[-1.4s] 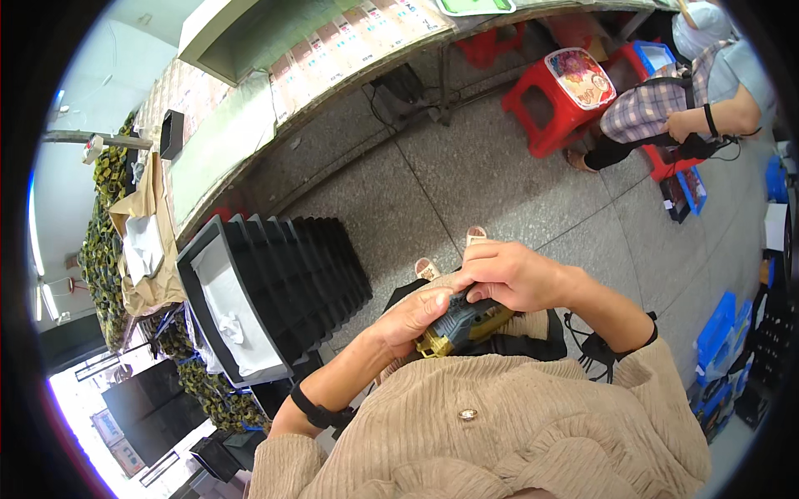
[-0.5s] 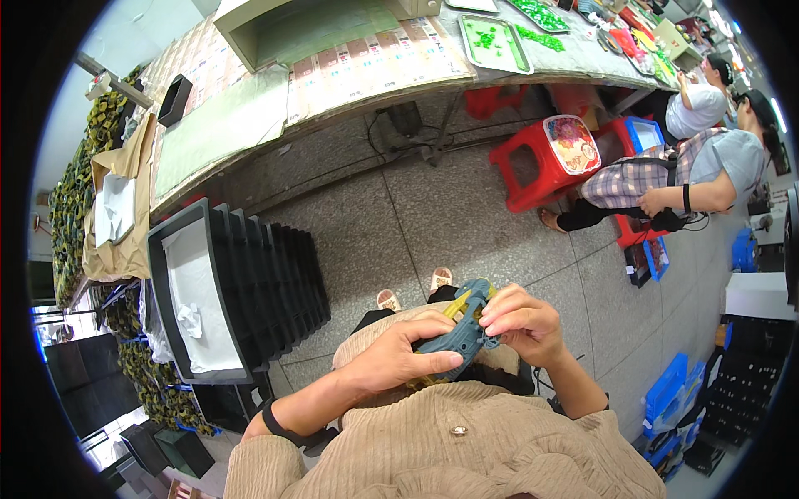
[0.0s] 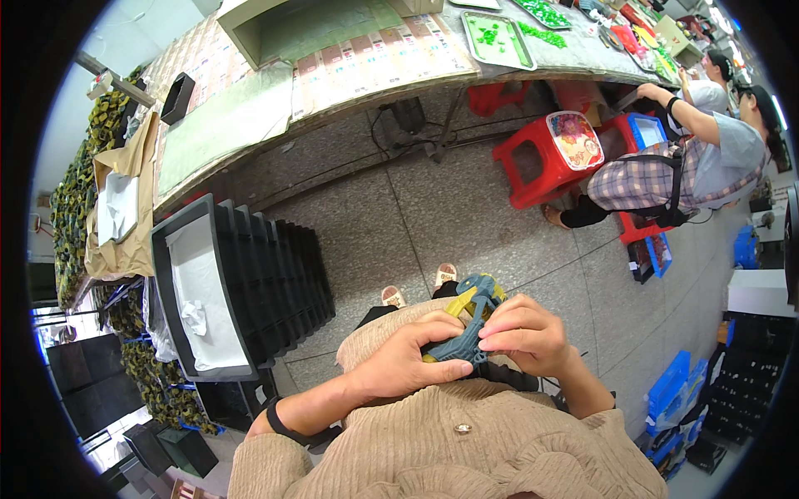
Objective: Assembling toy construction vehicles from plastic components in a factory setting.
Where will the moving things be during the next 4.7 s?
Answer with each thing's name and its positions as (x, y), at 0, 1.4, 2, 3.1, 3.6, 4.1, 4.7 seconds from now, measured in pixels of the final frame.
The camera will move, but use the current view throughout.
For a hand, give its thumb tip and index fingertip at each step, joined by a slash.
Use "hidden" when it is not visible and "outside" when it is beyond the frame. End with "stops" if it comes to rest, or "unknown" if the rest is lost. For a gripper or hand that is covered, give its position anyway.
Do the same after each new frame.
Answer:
yellow and gray toy vehicle: (466, 324) (458, 307) (420, 306) (373, 289) (342, 280) (345, 274) (404, 265)
left hand: (471, 372)/(472, 345) (469, 378)/(453, 349) (441, 353)/(430, 334) (407, 327)/(390, 309) (370, 324)/(357, 309) (379, 335)/(368, 312) (438, 324)/(425, 307)
right hand: (494, 348)/(487, 344) (479, 344)/(482, 365) (448, 314)/(454, 331) (407, 280)/(409, 303) (374, 281)/(387, 303) (376, 308)/(390, 302) (445, 292)/(451, 293)

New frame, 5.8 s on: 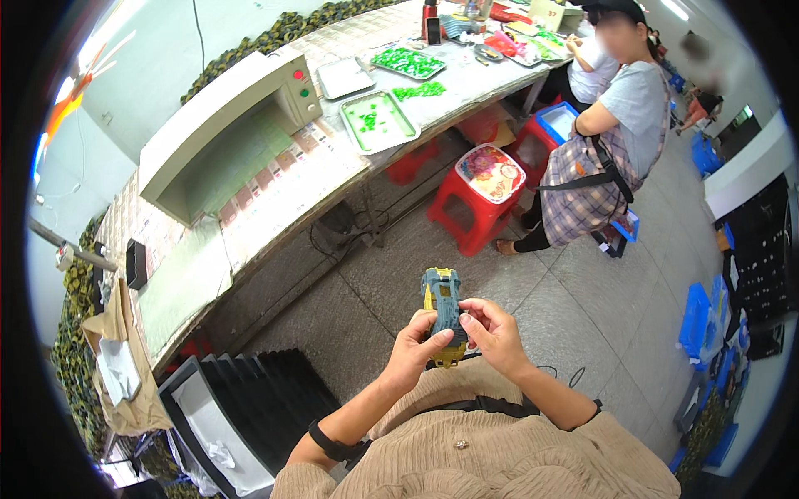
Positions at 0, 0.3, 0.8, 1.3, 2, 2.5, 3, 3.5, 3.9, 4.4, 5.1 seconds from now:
yellow and gray toy vehicle: (444, 314) (456, 309) (458, 318) (494, 346) (456, 399) (442, 430) (470, 440) outside outside outside outside
left hand: (447, 333)/(451, 322) (463, 332)/(466, 319) (464, 341)/(467, 326) (494, 368)/(501, 350) (453, 413)/(463, 396) (420, 439)/(434, 417) (480, 465)/(475, 449) outside outside outside outside
right hand: (464, 320)/(461, 309) (478, 316)/(475, 306) (486, 324)/(483, 305) (521, 352)/(522, 337) (484, 406)/(489, 387) (462, 434)/(466, 413) (478, 472)/(477, 445) outside outside outside outside

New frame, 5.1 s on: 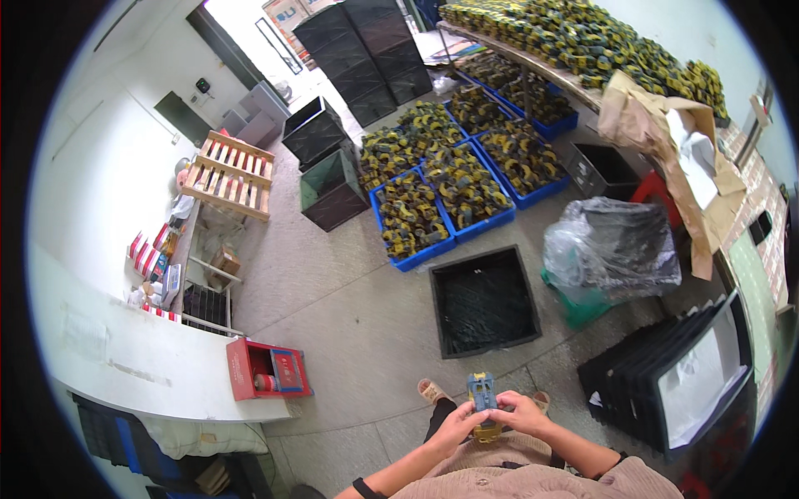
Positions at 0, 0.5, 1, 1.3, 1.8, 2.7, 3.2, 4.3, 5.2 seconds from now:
yellow and gray toy vehicle: (483, 402) (337, 360) (296, 307) (283, 245) (317, 196) (306, 169) (316, 162) (304, 170) (301, 189)
empty black plastic crate: (312, 130) (312, 130) (312, 130) (312, 130) (312, 130) (312, 130) (312, 130) (307, 129) (309, 147)
left hand: (484, 413)/(488, 406) (342, 378)/(347, 365) (296, 315)/(299, 309) (284, 260)/(283, 248) (285, 213)/(295, 202) (297, 176)/(303, 180) (306, 163)/(311, 168) (304, 143)/(309, 144) (286, 157)/(291, 160)
right hand: (486, 414)/(490, 406) (338, 372)/(349, 365) (291, 311)/(304, 310) (275, 250)/(287, 252) (303, 204)/(317, 205) (293, 181)/(302, 171) (304, 174)/(316, 169) (291, 171)/(299, 173) (287, 189)/(296, 195)

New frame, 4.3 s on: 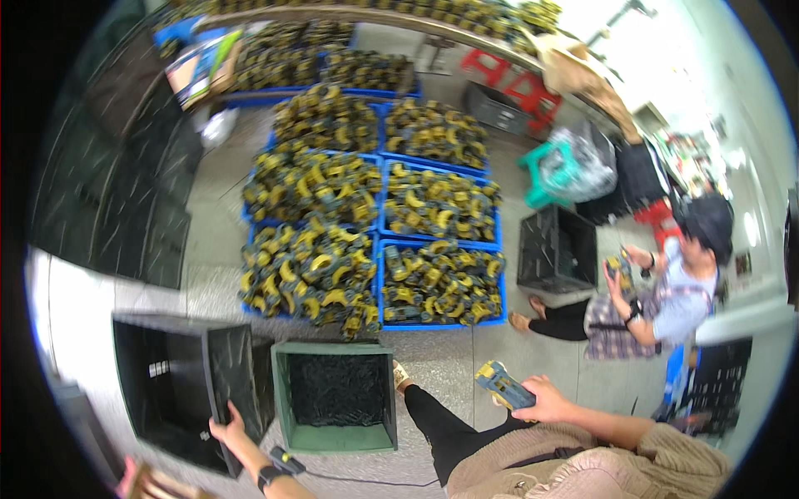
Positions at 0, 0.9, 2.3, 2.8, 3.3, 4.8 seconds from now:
yellow and gray toy vehicle: (507, 389) (543, 387) (588, 443) (602, 436) (600, 427) (580, 426)
empty black plastic crate: (182, 389) (321, 403) (500, 397) (511, 400) (526, 395) (527, 402)
left hand: (211, 411)/(214, 401) (331, 468)/(339, 456) (486, 451)/(480, 445) (498, 449)/(490, 446) (509, 452)/(498, 448) (509, 453)/(501, 449)
right hand: (515, 415)/(523, 395) (549, 411)/(551, 394) (592, 460)/(589, 447) (602, 448)/(599, 437) (602, 439)/(599, 431) (582, 437)/(577, 428)

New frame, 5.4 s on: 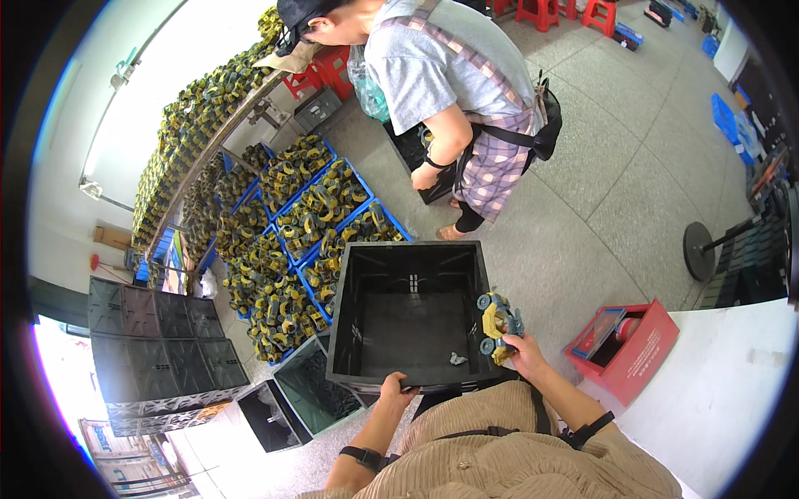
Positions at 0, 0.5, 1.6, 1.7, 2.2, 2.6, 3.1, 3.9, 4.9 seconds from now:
yellow and gray toy vehicle: (499, 328) (506, 305) (495, 300) (495, 296) (490, 298) (487, 299) (531, 280) (598, 260) (603, 164)
empty black plastic crate: (411, 314) (416, 302) (429, 274) (430, 266) (424, 263) (422, 259) (445, 235) (512, 206) (550, 133)
left hand: (404, 375)/(404, 373) (409, 359)/(406, 357) (420, 317)/(417, 318) (418, 310)/(415, 312) (410, 305)/(413, 309) (407, 309)/(410, 307) (436, 311)/(438, 295) (489, 233)/(490, 233) (541, 142)/(532, 151)
right hand: (506, 338)/(506, 328) (518, 315)/(510, 310) (505, 312)/(501, 304) (504, 313)/(502, 305) (496, 311)/(497, 303) (491, 309)/(491, 301) (535, 285)/(531, 286) (602, 270)/(597, 266) (613, 173)/(610, 172)

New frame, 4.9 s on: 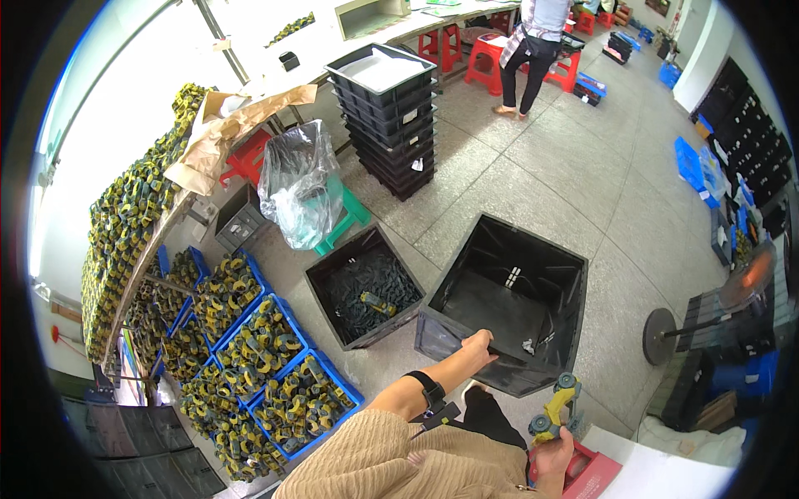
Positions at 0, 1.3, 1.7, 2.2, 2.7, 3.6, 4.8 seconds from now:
yellow and gray toy vehicle: (557, 409) (555, 332) (548, 323) (549, 342) (534, 383) (450, 402) (429, 331)
empty black plastic crate: (506, 303) (475, 222) (476, 237) (471, 259) stops
left hand: (492, 337)/(482, 337) (481, 252)/(480, 253) (487, 272)/(486, 274) (485, 298)/(482, 300) (481, 338)/(484, 340) (403, 478)/(404, 473) (267, 331)/(266, 325)
right hand: (563, 430)/(563, 418) (565, 339)/(559, 340) (562, 323)/(555, 326) (566, 342)/(558, 346) (549, 384)/(542, 384) (458, 398)/(456, 400) (438, 340)/(435, 332)

